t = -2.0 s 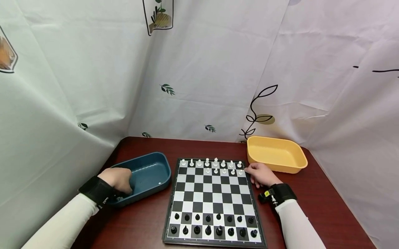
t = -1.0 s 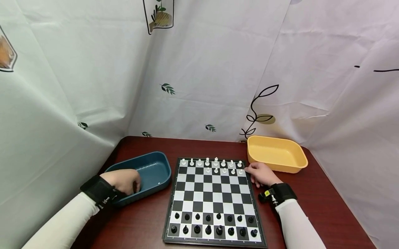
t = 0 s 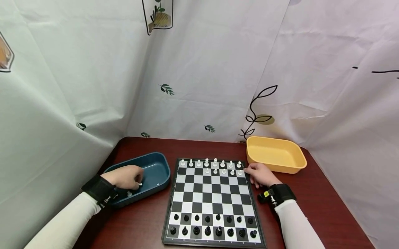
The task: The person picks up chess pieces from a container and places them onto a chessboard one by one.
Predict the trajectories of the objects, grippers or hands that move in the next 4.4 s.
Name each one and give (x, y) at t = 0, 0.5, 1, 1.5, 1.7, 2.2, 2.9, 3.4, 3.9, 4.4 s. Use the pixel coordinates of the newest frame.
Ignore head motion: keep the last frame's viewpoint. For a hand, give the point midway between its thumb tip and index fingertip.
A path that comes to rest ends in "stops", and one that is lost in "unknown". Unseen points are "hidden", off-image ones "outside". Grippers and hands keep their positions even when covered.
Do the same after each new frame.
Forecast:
white chess pawn: (140, 185) (142, 177) (148, 169) (166, 158) (174, 158) (190, 160) (199, 167) (200, 170) stops
left hand: (138, 186) (143, 182) (149, 170) (166, 160) (175, 159) (193, 162) (201, 168) (201, 171) (201, 172) (200, 168)

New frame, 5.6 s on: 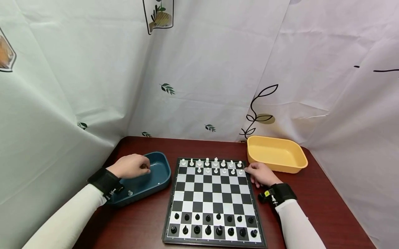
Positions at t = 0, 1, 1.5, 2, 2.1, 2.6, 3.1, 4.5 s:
white chess pawn: (130, 193) (131, 193) (131, 194) (134, 190) (135, 190) (139, 185) (148, 178) (168, 167)
left hand: (149, 173) (129, 192) (124, 194) (128, 193) (130, 193) (136, 188) (148, 180) (168, 167)

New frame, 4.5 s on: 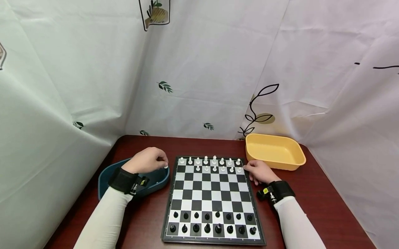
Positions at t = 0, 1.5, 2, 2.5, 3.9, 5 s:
white chess pawn: (166, 166) (190, 164) (190, 166) stops
left hand: (166, 166) (190, 165) (192, 166) (192, 168) (169, 155) (132, 183)

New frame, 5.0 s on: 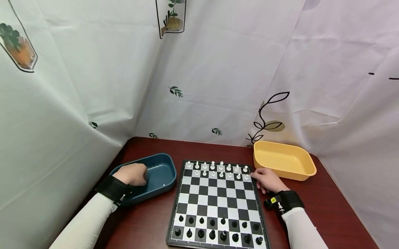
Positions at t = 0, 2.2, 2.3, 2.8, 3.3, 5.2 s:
left hand: (140, 184) (135, 197) (137, 196) (155, 193) (134, 194) (146, 195)

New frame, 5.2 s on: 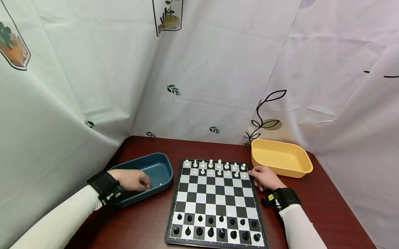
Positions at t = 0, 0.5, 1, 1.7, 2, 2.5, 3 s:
white chess pawn: hidden (165, 180) (165, 180) (164, 178) (165, 168) (180, 160) (187, 167)
left hand: (144, 195) (165, 185) (165, 182) (162, 180) (165, 170) (181, 162) (188, 167)

